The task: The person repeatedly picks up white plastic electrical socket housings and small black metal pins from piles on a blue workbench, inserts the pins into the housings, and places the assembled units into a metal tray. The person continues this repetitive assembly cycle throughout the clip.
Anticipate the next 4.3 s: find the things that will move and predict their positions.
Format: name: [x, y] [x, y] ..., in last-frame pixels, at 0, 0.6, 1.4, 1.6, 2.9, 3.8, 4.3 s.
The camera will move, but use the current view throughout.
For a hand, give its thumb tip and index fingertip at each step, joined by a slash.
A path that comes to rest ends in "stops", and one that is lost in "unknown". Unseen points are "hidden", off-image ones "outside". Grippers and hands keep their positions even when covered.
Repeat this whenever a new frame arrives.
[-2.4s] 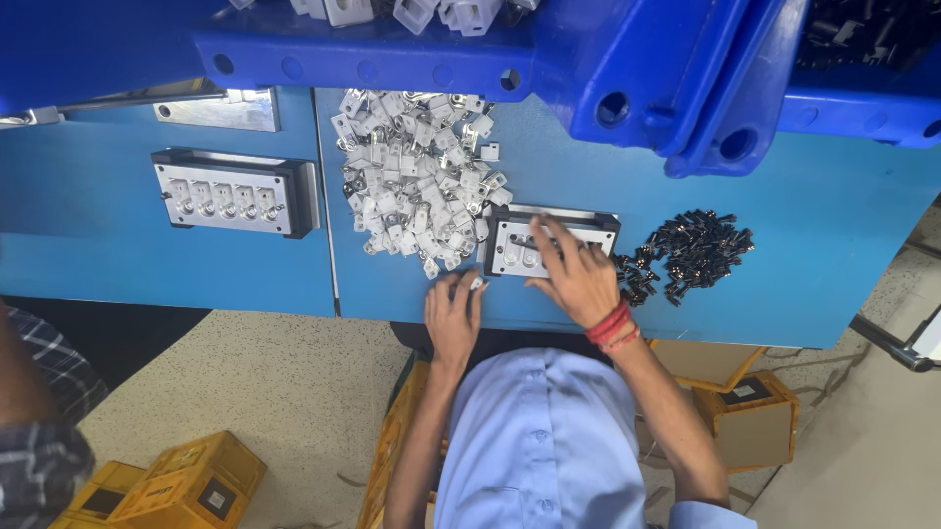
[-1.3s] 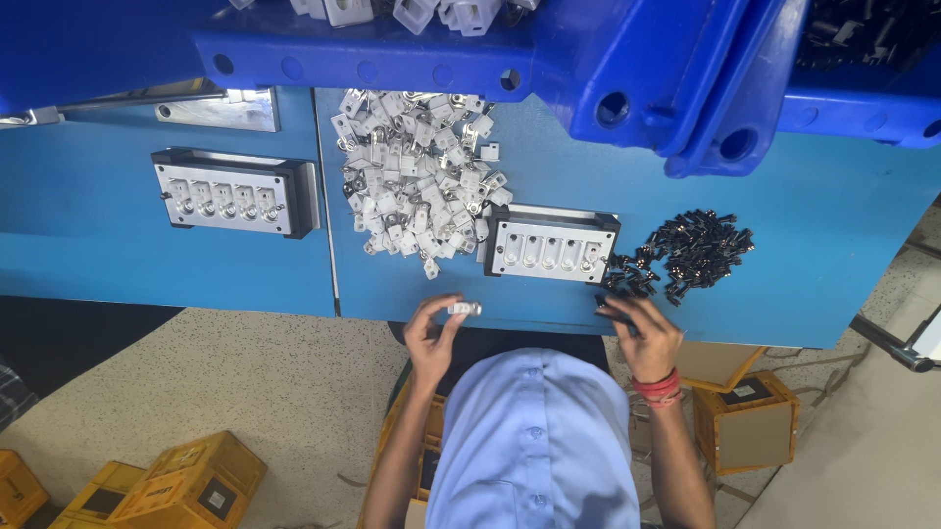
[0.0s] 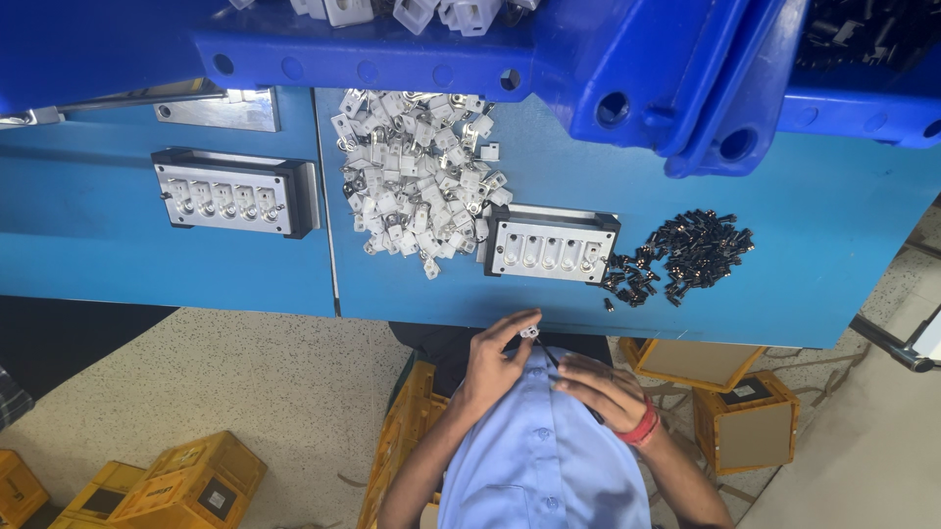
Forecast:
black tweezers: [556, 361] [569, 345] [627, 312] [620, 323] [553, 354] [609, 327] [637, 314]
white plastic socket housing: [529, 332] [549, 336] [571, 253] stops
white plastic socket housing: [431, 267] [431, 267] [437, 274] [479, 305] [529, 339] [551, 250] [551, 250]
white plastic socket housing: hidden hidden hidden hidden hidden [449, 246] [493, 317]
left hand: [529, 338]/[538, 313] [550, 380]/[545, 317] [438, 286]/[438, 271] [483, 312]/[470, 305] [535, 349]/[544, 324] [460, 245]/[442, 240] [490, 316]/[497, 301]
right hand: [575, 398]/[563, 381] [544, 354]/[555, 324] [600, 302]/[608, 288] [599, 316]/[612, 302] [561, 389]/[555, 373] [551, 270]/[569, 237] [614, 309]/[628, 293]

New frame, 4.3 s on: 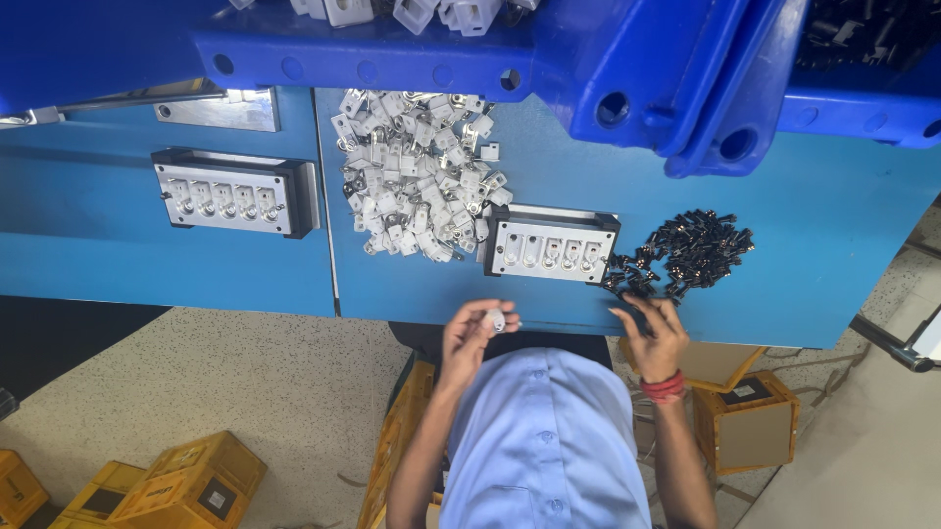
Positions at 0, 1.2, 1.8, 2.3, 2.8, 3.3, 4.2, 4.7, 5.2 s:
black tweezers: [638, 316] [571, 379] [574, 385] [579, 386] [662, 353] hidden hidden [570, 392] [571, 385]
white plastic socket housing: [494, 319] [540, 342] [535, 345] [536, 330] [532, 250] stops
white plastic socket housing: hidden hidden hidden hidden hidden [441, 255] [525, 331] [526, 334] [514, 299]
left hand: [491, 318]/[498, 303] [545, 349]/[551, 325] [539, 352]/[550, 328] [532, 340]/[547, 312] [527, 273]/[513, 241] [465, 266]/[452, 255] [532, 357]/[535, 338] [527, 340]/[533, 318] [522, 309]/[517, 283]
right hand: [615, 310]/[630, 295] [578, 402]/[577, 390] [562, 407]/[570, 387] [567, 409]/[580, 392] [648, 350]/[648, 341] [586, 300]/[591, 291] [533, 346]/[546, 334] [573, 420]/[567, 405] [574, 419]/[572, 407]

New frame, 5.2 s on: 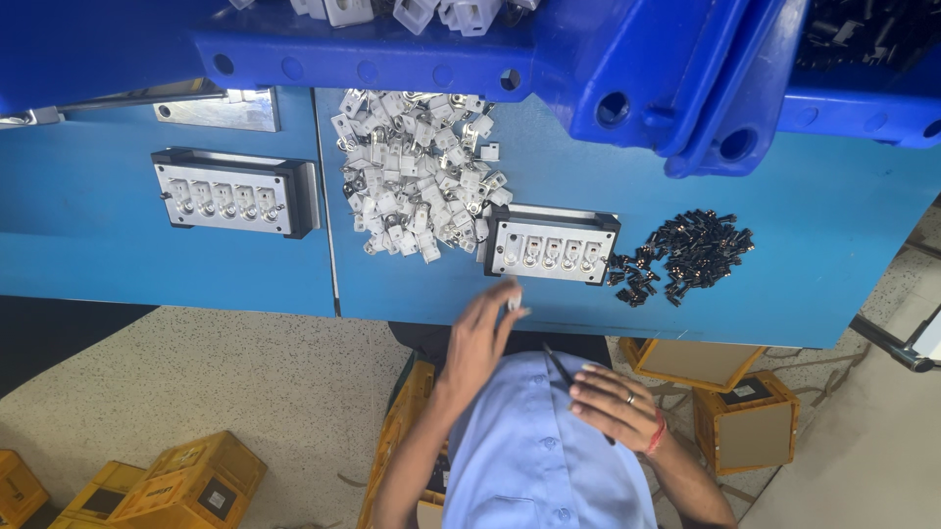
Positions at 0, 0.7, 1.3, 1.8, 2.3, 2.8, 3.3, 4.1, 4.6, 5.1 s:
five-slot metal tray: [551, 251] [551, 251] [551, 251] [551, 251] [551, 251] [553, 251] [536, 276] [112, 229] [134, 216] [134, 216]
black tweezers: [572, 385] [607, 326] [567, 327] [561, 313] [564, 308] [567, 302] [578, 332] [574, 302] stops
white plastic socket housing: [572, 254] [572, 254] [572, 254] [572, 254] [572, 254] [572, 254] [558, 285] hidden hidden hidden
white plastic socket housing: [553, 251] [553, 251] [553, 251] [553, 251] [553, 251] [553, 251] [536, 278] hidden hidden hidden
white plastic socket housing: [532, 250] [532, 250] [532, 250] [532, 250] [532, 250] [532, 250] [514, 270] hidden hidden hidden
white plastic socket housing: [515, 298] [513, 248] [513, 248] [513, 248] [513, 248] [513, 248] [491, 263] hidden hidden hidden
left hand: [523, 309]/[518, 282] [520, 294]/[511, 277] [515, 295]/[517, 285] [505, 299]/[508, 290] [511, 301]/[511, 291] [558, 279]/[553, 262] [541, 305]/[530, 282] [115, 242]/[125, 224] [125, 241]/[161, 225] [442, 274]/[426, 258]
right hand: [575, 419]/[573, 407] [600, 320]/[600, 315] [545, 324]/[557, 311] [537, 309]/[545, 298] [538, 302]/[536, 291] [553, 297]/[553, 293] [558, 313]/[557, 302] [551, 291]/[550, 287] [549, 293]/[550, 288] [560, 306]/[560, 301]

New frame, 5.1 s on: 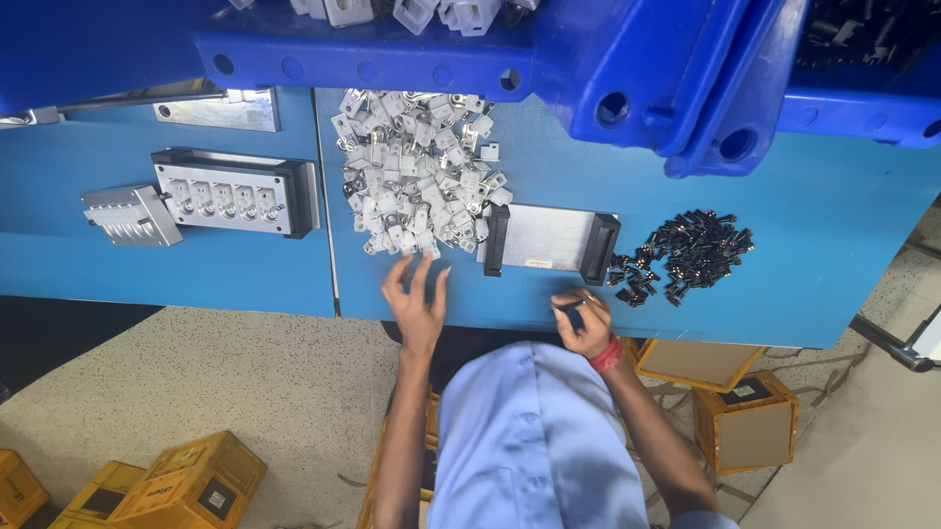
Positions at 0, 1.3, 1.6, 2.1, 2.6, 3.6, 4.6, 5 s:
black tweezers: [572, 306] [624, 304] [614, 310] [615, 322] [625, 340] [643, 378] [610, 332] [686, 355]
left hand: [441, 274]/[425, 258] [500, 316]/[494, 310] [563, 317]/[571, 299] [568, 295]/[571, 286] [603, 348]/[602, 339] [594, 337]/[597, 327] [583, 319]/[578, 312] [618, 299]/[623, 291]
right hand: [558, 307]/[559, 301] [607, 296]/[621, 286] [599, 302]/[609, 295] [599, 308]/[607, 300] [610, 353]/[617, 345] [619, 353]/[629, 351] [587, 331]/[601, 318] [663, 340]/[674, 336]

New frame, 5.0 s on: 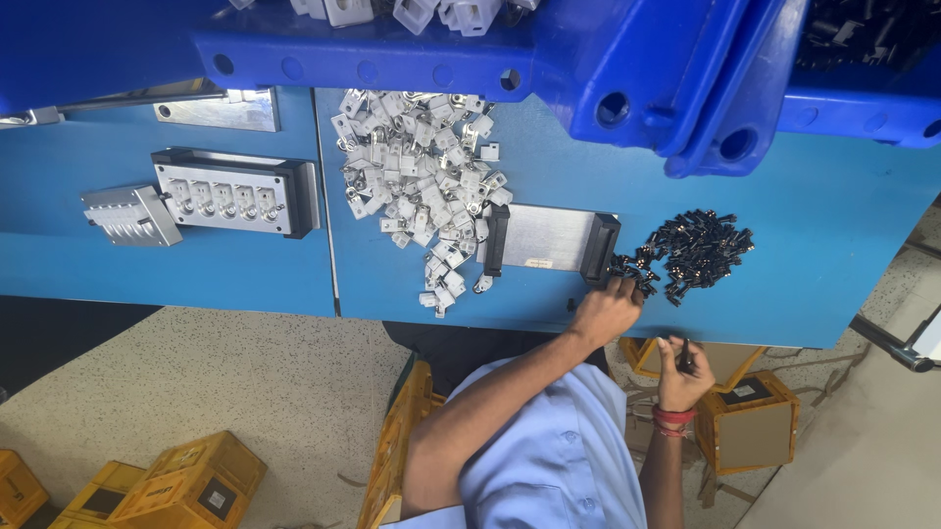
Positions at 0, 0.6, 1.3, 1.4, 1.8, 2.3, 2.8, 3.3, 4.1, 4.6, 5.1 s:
black tweezers: [685, 356] [643, 306] [633, 357] [639, 359] [665, 359] [656, 359] [632, 358] [627, 371] [618, 362] [628, 337] [680, 374]
small black pin: hidden hidden hidden hidden hidden [631, 325] [608, 336] hidden hidden hidden [604, 306]
left hand: [617, 299]/[622, 292] [571, 340]/[569, 328] [613, 345]/[609, 325] [617, 342]/[619, 325] [624, 296]/[623, 297] [614, 341]/[627, 318] [611, 341]/[606, 330] [608, 355]/[609, 346] [608, 347]/[610, 339] [604, 334]/[612, 319] [682, 290]/[678, 292]
right hand: [662, 340]/[673, 336] [620, 295]/[634, 282] [611, 347]/[620, 332] [618, 347]/[629, 336] [647, 343]/[655, 335] [633, 343]/[645, 335] [611, 342]/[619, 336] [606, 357]/[623, 347] [606, 353]/[616, 344] [605, 327]/[621, 311] [664, 356]/[673, 353]

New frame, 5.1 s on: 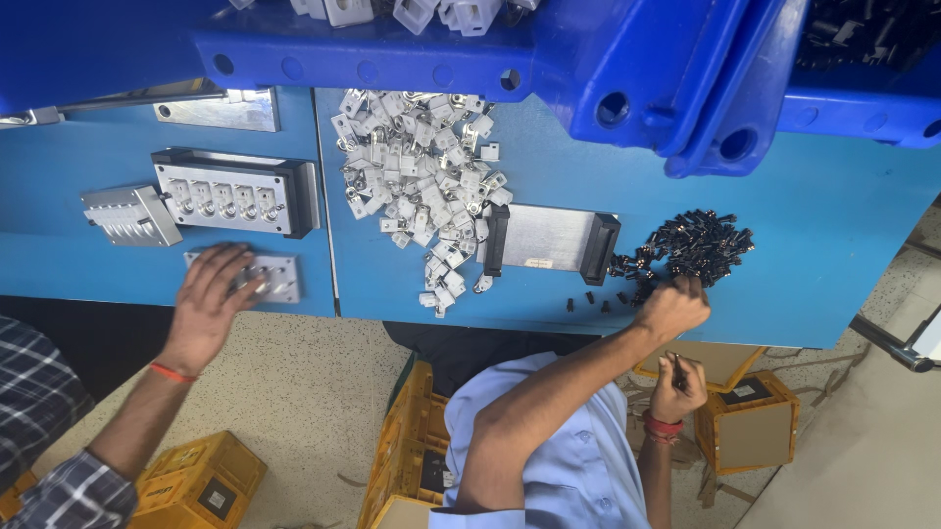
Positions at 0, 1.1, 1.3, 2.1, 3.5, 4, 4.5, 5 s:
five-slot metal tray: [247, 276] [247, 276] [247, 276] [247, 276] [247, 276] [247, 276] [255, 267] [532, 293]
black tweezers: [679, 373] [654, 297] [654, 295] [696, 314] [577, 355] [551, 364] [571, 323] [635, 339]
small black pin: hidden [568, 354] [573, 356] [563, 342] [556, 337] hidden hidden hidden
left hand: [682, 290]/[678, 292] [562, 359]/[563, 352] [567, 362]/[568, 355] [556, 342]/[558, 332] [548, 341]/[550, 331] [531, 361]/[527, 316] [262, 276]/[255, 236] [507, 328]/[531, 262]
right hand: [663, 356]/[672, 353] [632, 288]/[648, 277] [633, 288]/[647, 280] [677, 296]/[688, 291] [563, 352]/[566, 339] [547, 368]/[540, 353] [564, 325]/[566, 311] [620, 333]/[622, 325]

